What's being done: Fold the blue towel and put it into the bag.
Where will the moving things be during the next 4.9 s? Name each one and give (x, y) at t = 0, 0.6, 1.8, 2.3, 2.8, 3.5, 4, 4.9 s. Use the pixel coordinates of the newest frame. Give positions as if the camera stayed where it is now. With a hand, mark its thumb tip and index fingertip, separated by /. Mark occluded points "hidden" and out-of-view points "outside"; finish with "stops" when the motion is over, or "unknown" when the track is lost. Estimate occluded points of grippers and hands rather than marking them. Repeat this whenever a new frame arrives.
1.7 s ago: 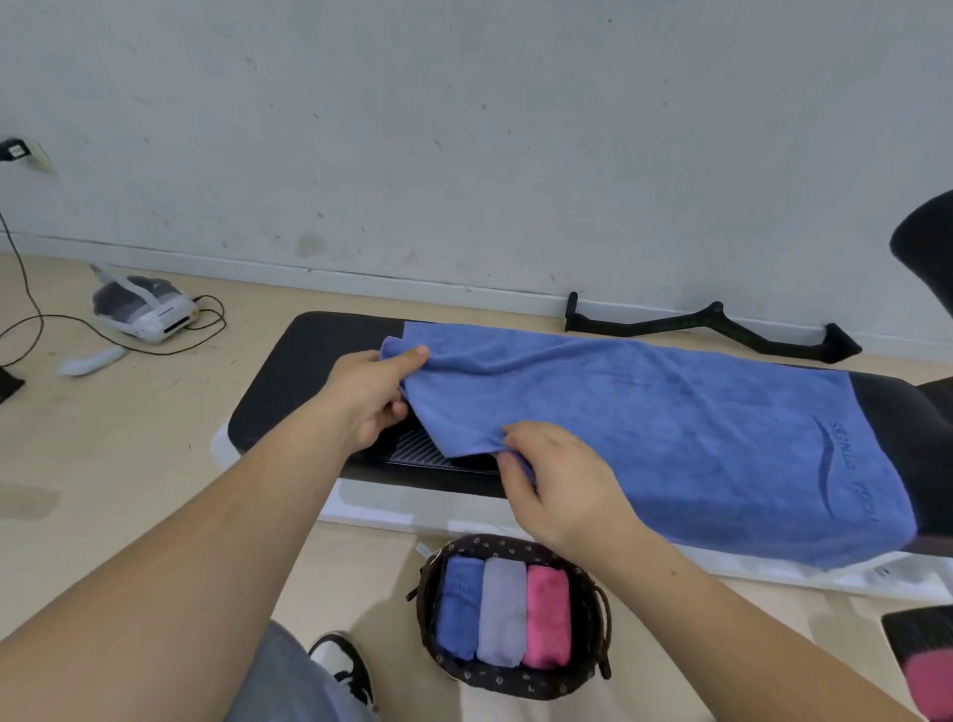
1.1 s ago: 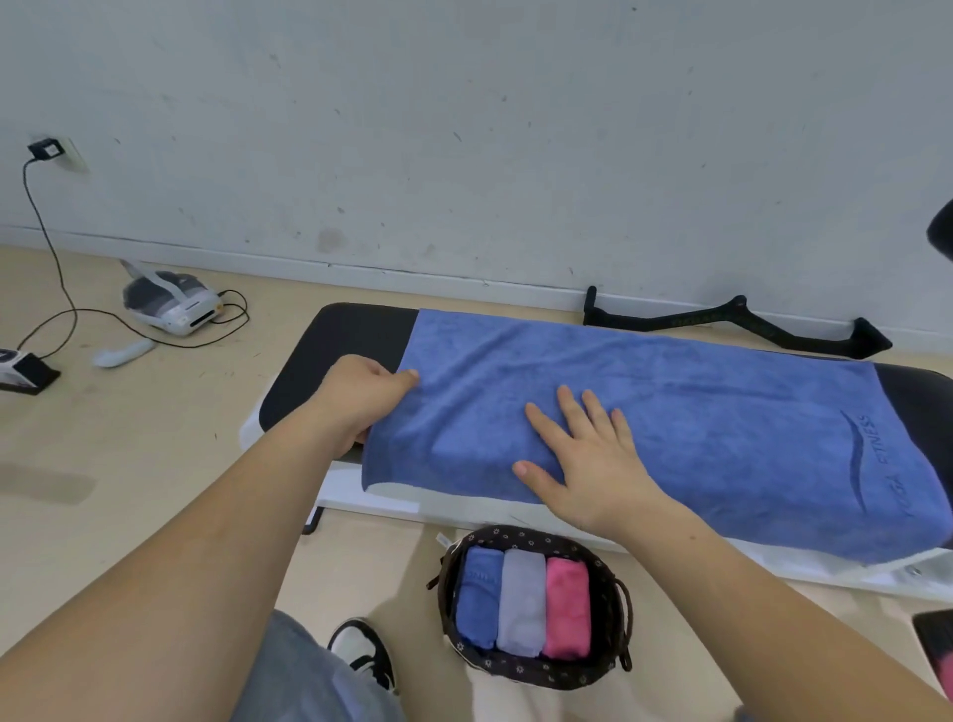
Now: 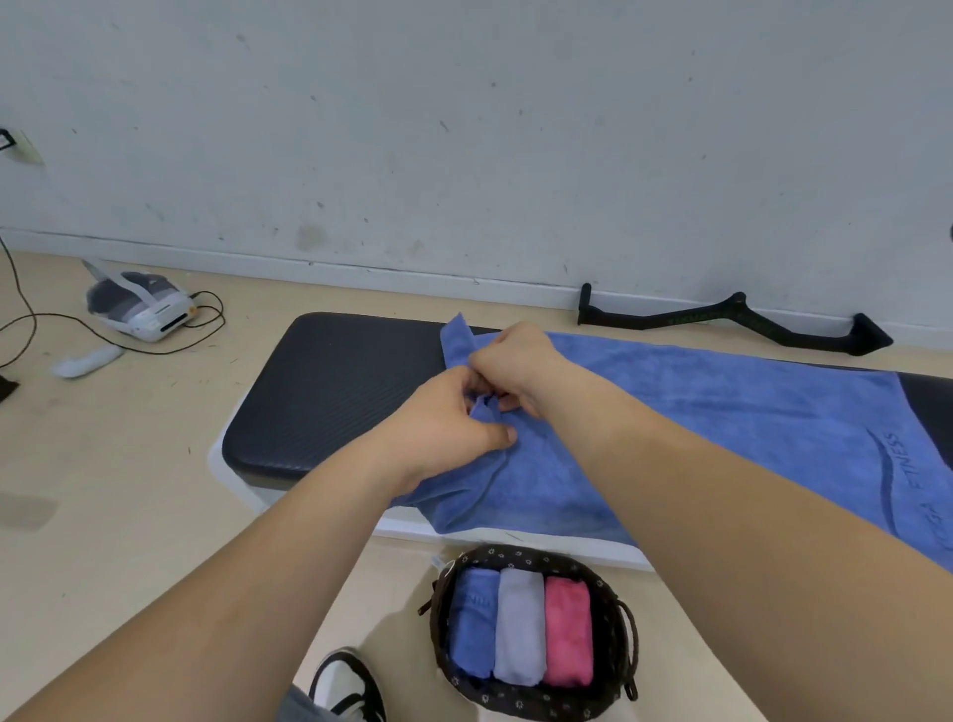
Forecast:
blue towel: (685, 417) (591, 452) (701, 438) (672, 414) (696, 476) (685, 513) (688, 503) (694, 511)
left hand: (506, 428)/(501, 418) (482, 464)/(474, 445) (887, 533)/(851, 531) (815, 460)/(818, 457) (645, 491)/(627, 492) (669, 418)/(650, 368) (699, 371)/(697, 392) (693, 392)/(694, 396)
right hand: (485, 371)/(481, 372) (519, 290)/(513, 297) (805, 364)/(811, 370) (853, 363)/(852, 374) (792, 447)/(818, 471) (794, 488)/(814, 495) (792, 480)/(796, 495) (799, 488)/(821, 494)

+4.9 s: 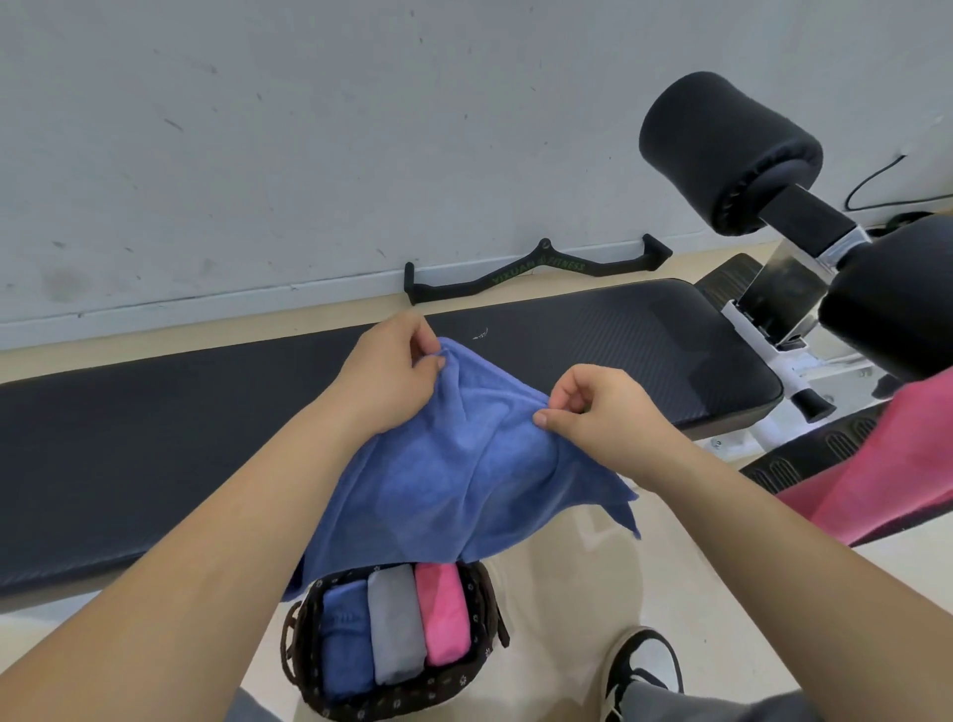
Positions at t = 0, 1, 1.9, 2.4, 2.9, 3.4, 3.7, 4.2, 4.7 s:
blue towel: (454, 469) (354, 522) (355, 520) (340, 515) (338, 503) (425, 495) (416, 509) (438, 549) (436, 436)
left hand: (432, 355)/(430, 359) (248, 349)/(270, 334) (272, 348)/(290, 334) (235, 335)/(253, 320) (239, 333)/(256, 314) (272, 390)/(283, 383) (244, 449)/(254, 453) (267, 463)/(267, 449) (268, 345)/(278, 337)
right hand: (539, 415)/(555, 415) (482, 512)/(486, 501) (500, 553)/(494, 558) (492, 539)/(504, 558) (491, 554)/(489, 560) (616, 420)/(606, 411) (616, 435)/(611, 424) (610, 419)/(612, 386) (553, 318)/(548, 287)

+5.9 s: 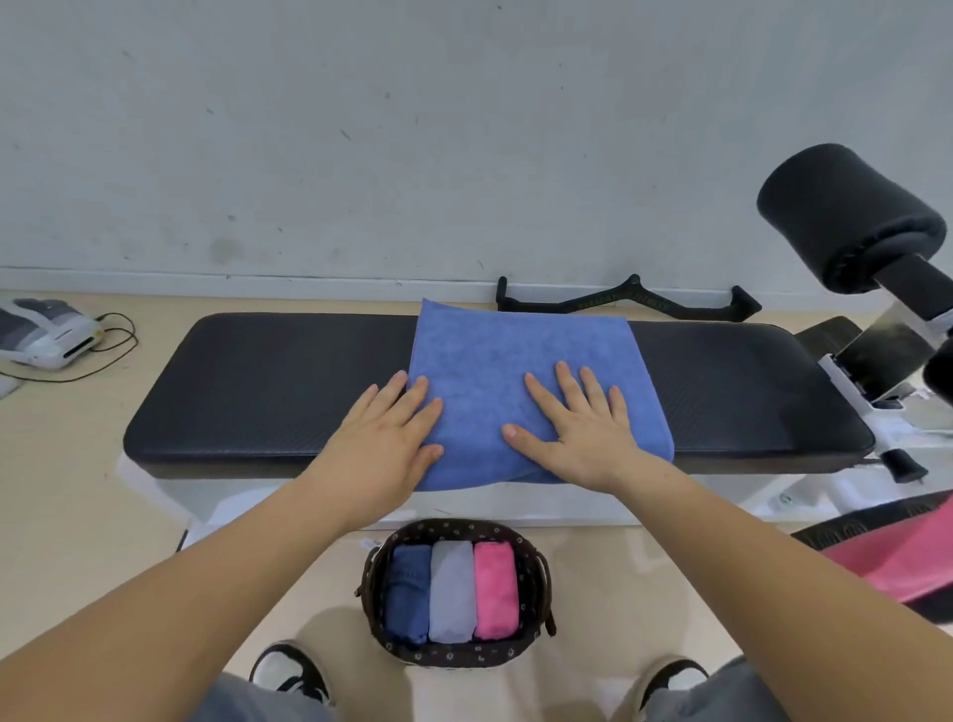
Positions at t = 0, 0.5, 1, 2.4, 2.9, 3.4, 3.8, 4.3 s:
left hand: (449, 451)/(436, 400) (444, 454)/(461, 442) (447, 426)/(458, 429) (412, 344)/(406, 363) (411, 334)/(403, 351) (442, 375)/(419, 370) (430, 359)/(416, 373) (441, 313)/(432, 325)
right hand: (509, 427)/(528, 375) (519, 411)/(528, 371) (497, 460)/(508, 427) (643, 354)/(638, 369) (633, 334)/(628, 354) (541, 377)/(547, 345) (513, 408)/(522, 366) (506, 409)/(504, 367)

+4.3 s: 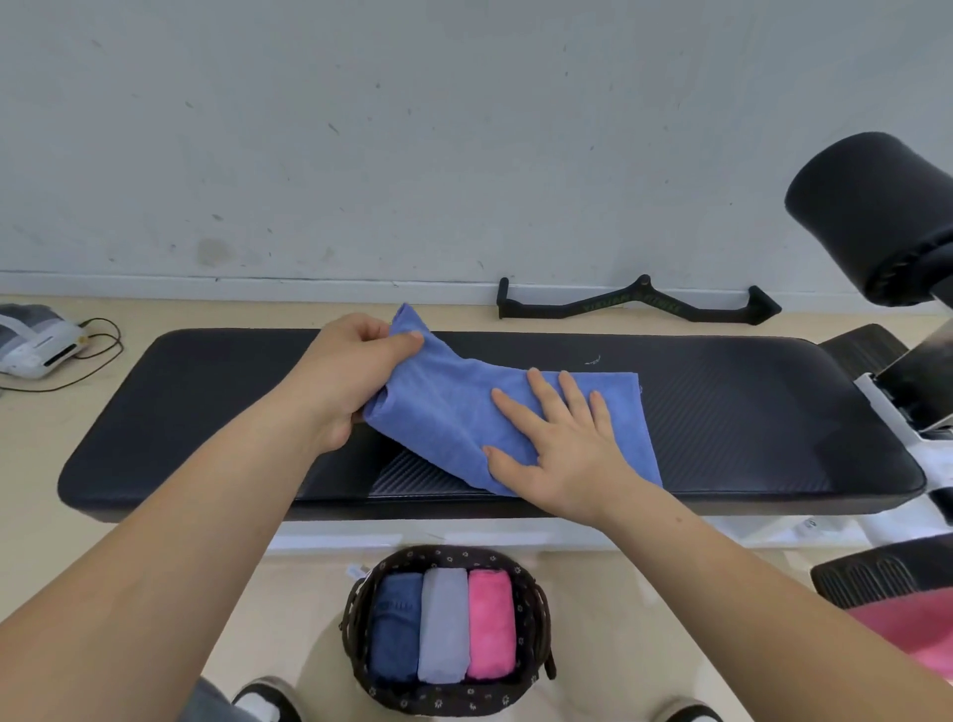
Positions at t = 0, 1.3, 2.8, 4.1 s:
blue towel: (506, 417) (639, 440) (655, 405) outside
left hand: (419, 336)/(408, 350) (564, 407)/(508, 404) (613, 434)/(589, 421) (451, 637)/(457, 599)
right hand: (494, 449)/(495, 392) (632, 411)/(642, 420) (631, 446)/(597, 412) (443, 678)/(445, 652)

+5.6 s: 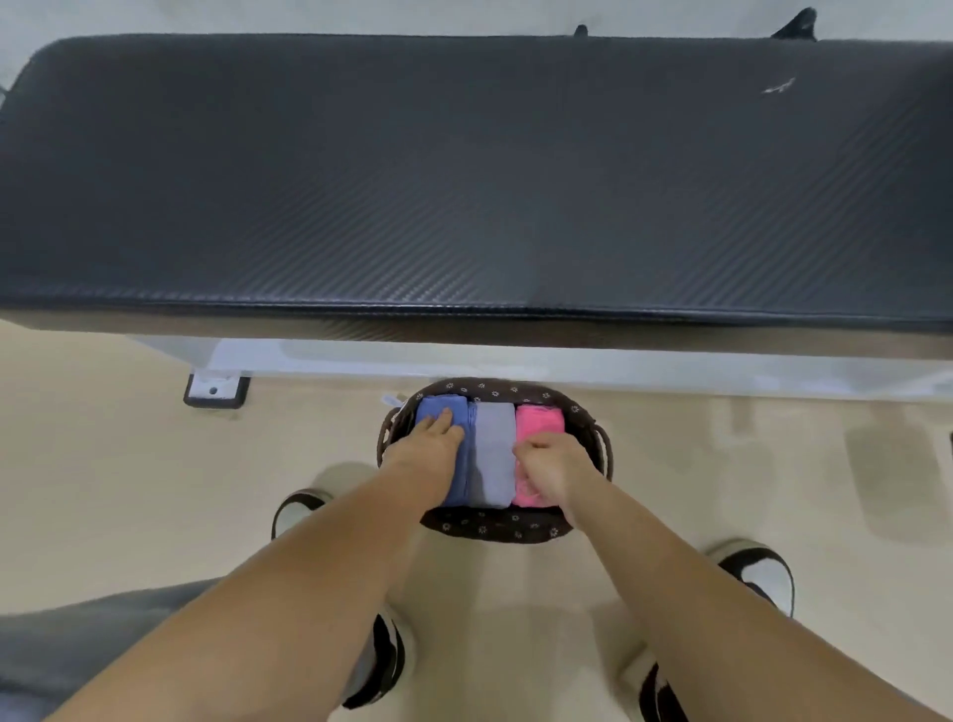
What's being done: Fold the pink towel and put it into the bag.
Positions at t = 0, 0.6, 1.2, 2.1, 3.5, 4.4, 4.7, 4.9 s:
pink towel: outside outside outside (847, 368) (580, 297) (554, 261) (562, 250) (584, 251)
left hand: (430, 481)/(455, 420) (707, 441)/(734, 441) unknown
right hand: (523, 450)/(516, 468) (767, 424)/(780, 477) unknown

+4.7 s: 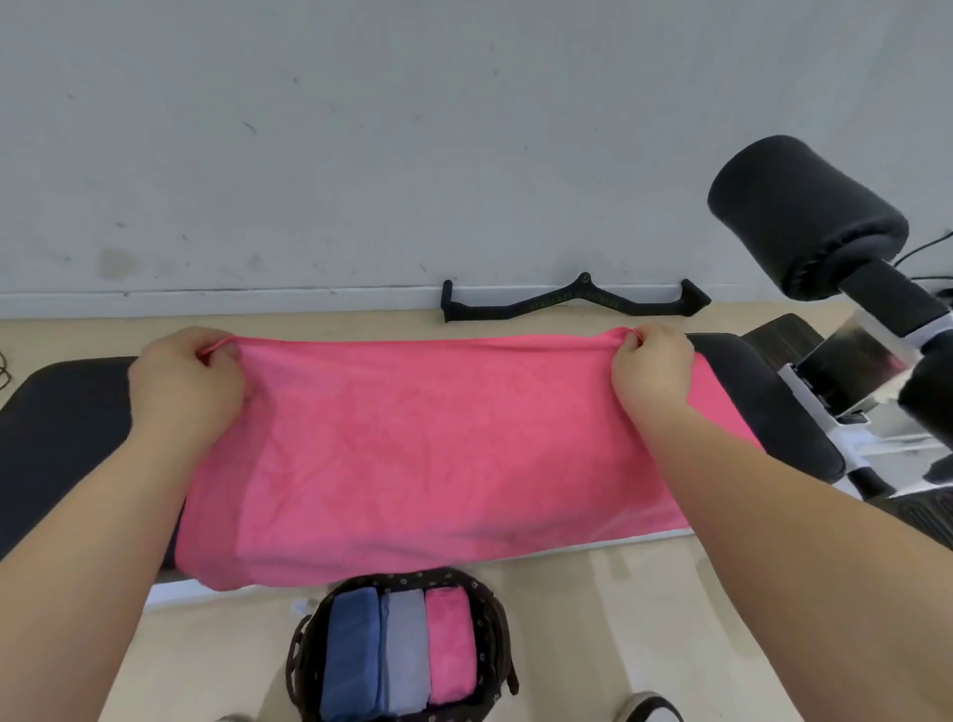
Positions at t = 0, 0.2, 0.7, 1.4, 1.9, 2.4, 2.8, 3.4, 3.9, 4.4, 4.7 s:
pink towel: (439, 454) (452, 456) (475, 451) (449, 451) (478, 418) (540, 435) (604, 474) (466, 430) (442, 437) (424, 460) (410, 459)
left hand: (226, 352)/(245, 349) (247, 363)/(219, 322) (209, 429)/(190, 453) (458, 454)/(459, 434) (719, 393)/(675, 415) (716, 347)/(717, 362) (654, 348)/(685, 341) (373, 363)/(364, 361) (311, 349)/(312, 344) (308, 427)/(303, 388) (303, 421)/(298, 385)
right hand: (640, 340)/(626, 354) (616, 337)/(627, 302) (461, 424)/(483, 375) (645, 402)/(638, 412) (702, 447)/(724, 468) (748, 468)/(767, 472) (695, 452)/(712, 465) (370, 461)/(398, 482) (301, 481)/(318, 492) (444, 449)/(465, 399) (429, 393)/(431, 382)

